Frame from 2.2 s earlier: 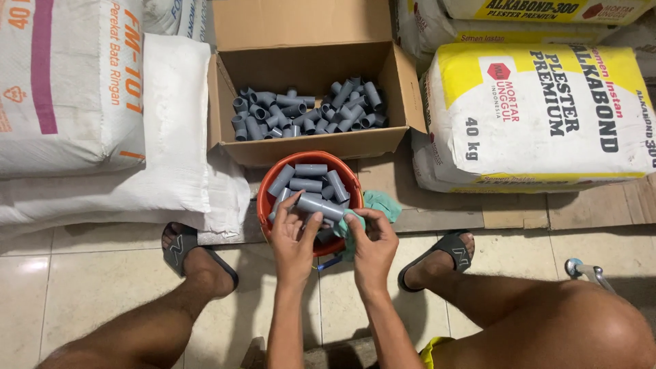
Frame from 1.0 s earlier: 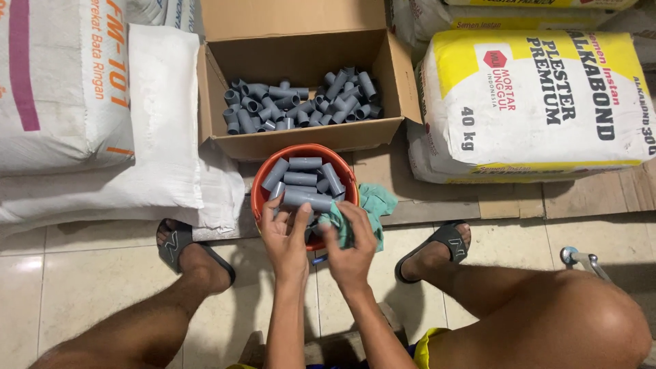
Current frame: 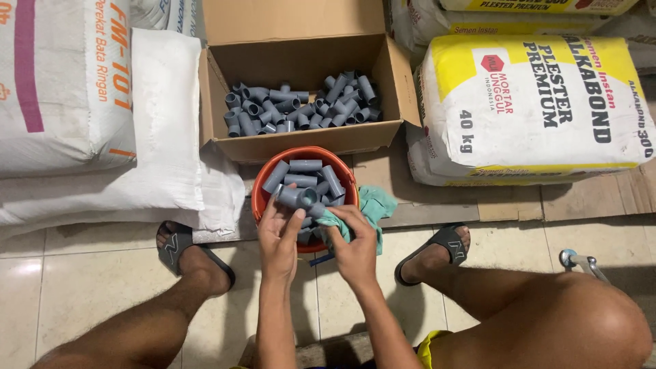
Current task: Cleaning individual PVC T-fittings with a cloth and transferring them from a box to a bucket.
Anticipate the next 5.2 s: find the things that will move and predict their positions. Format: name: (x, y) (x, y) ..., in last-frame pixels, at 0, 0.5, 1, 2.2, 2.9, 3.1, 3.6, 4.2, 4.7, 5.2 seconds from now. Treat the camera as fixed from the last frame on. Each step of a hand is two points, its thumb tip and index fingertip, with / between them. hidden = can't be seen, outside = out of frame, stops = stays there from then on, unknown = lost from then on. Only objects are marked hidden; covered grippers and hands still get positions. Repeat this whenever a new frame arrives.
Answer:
gray PVC T-fitting: (301, 201) (286, 200) (303, 203) (310, 216) (310, 215) (307, 212) (300, 210) (295, 209) (300, 199) (303, 200)
green cloth: (343, 222) (348, 220) (345, 203) (351, 221) (349, 219) (344, 213) (340, 216) (335, 216) (337, 217) (341, 223)
left hand: (306, 209)/(289, 184) (275, 208)/(272, 193) (319, 215)/(301, 187) (317, 218)/(317, 205) (314, 214)/(318, 207) (311, 213)/(313, 205) (310, 207)/(295, 194) (309, 204)/(276, 190) (302, 200)/(288, 188) (318, 207)/(303, 187)
right hand: (328, 222)/(323, 208) (357, 211)/(350, 209) (348, 211)/(343, 189) (332, 214)/(329, 206) (331, 218)/(331, 206) (331, 216)/(329, 201) (321, 221)/(323, 204) (332, 218)/(325, 205) (332, 221)/(325, 209) (322, 220)/(322, 210)

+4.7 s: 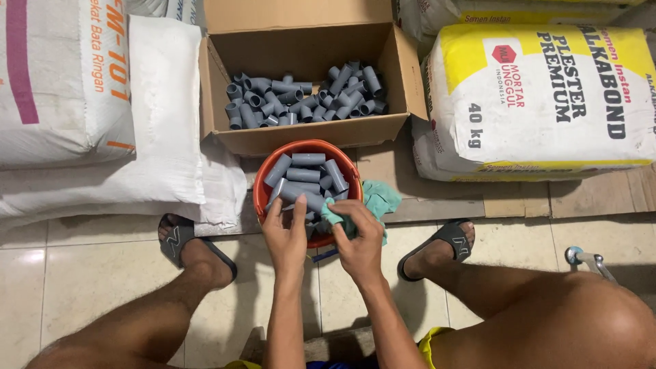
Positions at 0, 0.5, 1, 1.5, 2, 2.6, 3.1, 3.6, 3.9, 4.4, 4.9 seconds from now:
gray PVC T-fitting: (301, 197) (304, 198) (293, 195) (302, 195) (295, 199) (290, 206) (308, 207) (292, 202) (299, 204) stops
left hand: (303, 198)/(289, 185) (319, 206)/(304, 185) (303, 202)/(271, 181) (319, 204)/(285, 181) (311, 205)/(271, 187) (308, 208)/(264, 197) (320, 213)/(282, 192) (310, 208)/(272, 197) (320, 210)/(282, 200) (316, 206)/(280, 197) (315, 202)/(276, 188)
right hand: (334, 220)/(327, 208) (324, 219)/(324, 209) (333, 213)/(337, 194) (336, 208)/(342, 191) (324, 215)/(322, 202) (315, 219)/(318, 202) (329, 214)/(327, 202) (321, 219)/(316, 208) (338, 217)/(337, 205) (331, 215)/(323, 211) (316, 221)/(325, 204)

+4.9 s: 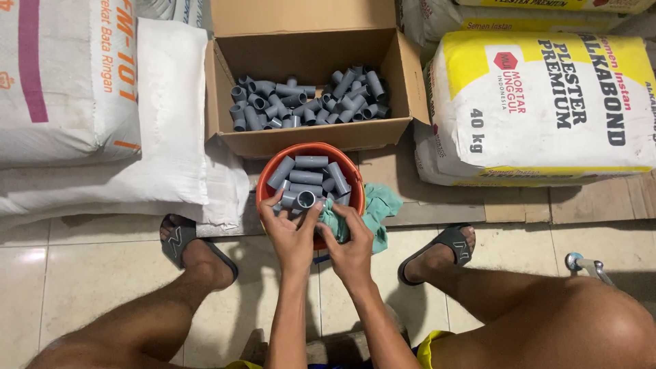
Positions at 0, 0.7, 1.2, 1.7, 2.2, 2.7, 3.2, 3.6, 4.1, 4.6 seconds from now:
green cloth: (337, 218) (333, 221) (336, 220) (330, 227) (340, 218) (338, 221) (342, 208) (329, 207) (344, 210) (346, 224)
left hand: (318, 202)/(279, 188) (316, 206)/(280, 189) (325, 207)/(291, 181) (299, 200)/(291, 181) (319, 201)/(292, 181) (305, 204)/(283, 183) (314, 202)/(293, 179) (320, 208)/(299, 188) stops
right hand: (318, 222)/(327, 205) (316, 229)/(324, 202) (329, 213)/(332, 201) (317, 214)/(315, 220) (327, 211)/(326, 206) (338, 209)/(331, 219) (340, 209)/(344, 191) (331, 214)/(327, 198) (336, 206)/(339, 196) (331, 212)/(329, 202)

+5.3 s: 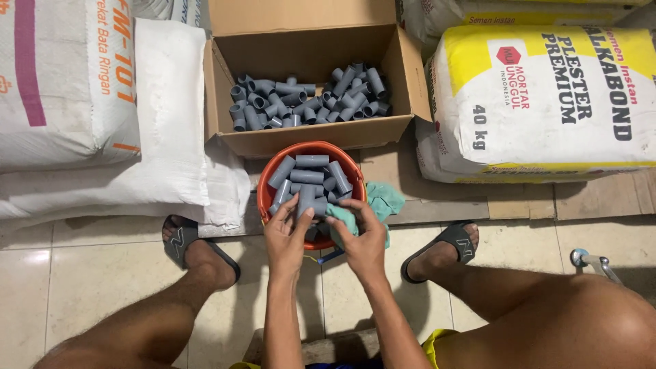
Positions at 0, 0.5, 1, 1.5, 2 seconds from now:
gray PVC T-fitting: (310, 203) (313, 203) (316, 199) (314, 195) (300, 193)
green cloth: (345, 221) (346, 219) (349, 216) (343, 219) (359, 197)
left hand: (311, 212)/(299, 195) (317, 213)/(302, 194) (318, 210)/(308, 186) (313, 210)/(305, 198) (309, 207)/(288, 185)
right hand: (330, 221)/(340, 200) (333, 219)/(332, 203) (337, 213)/(342, 200) (342, 212)/(346, 203) (359, 195)/(366, 185)

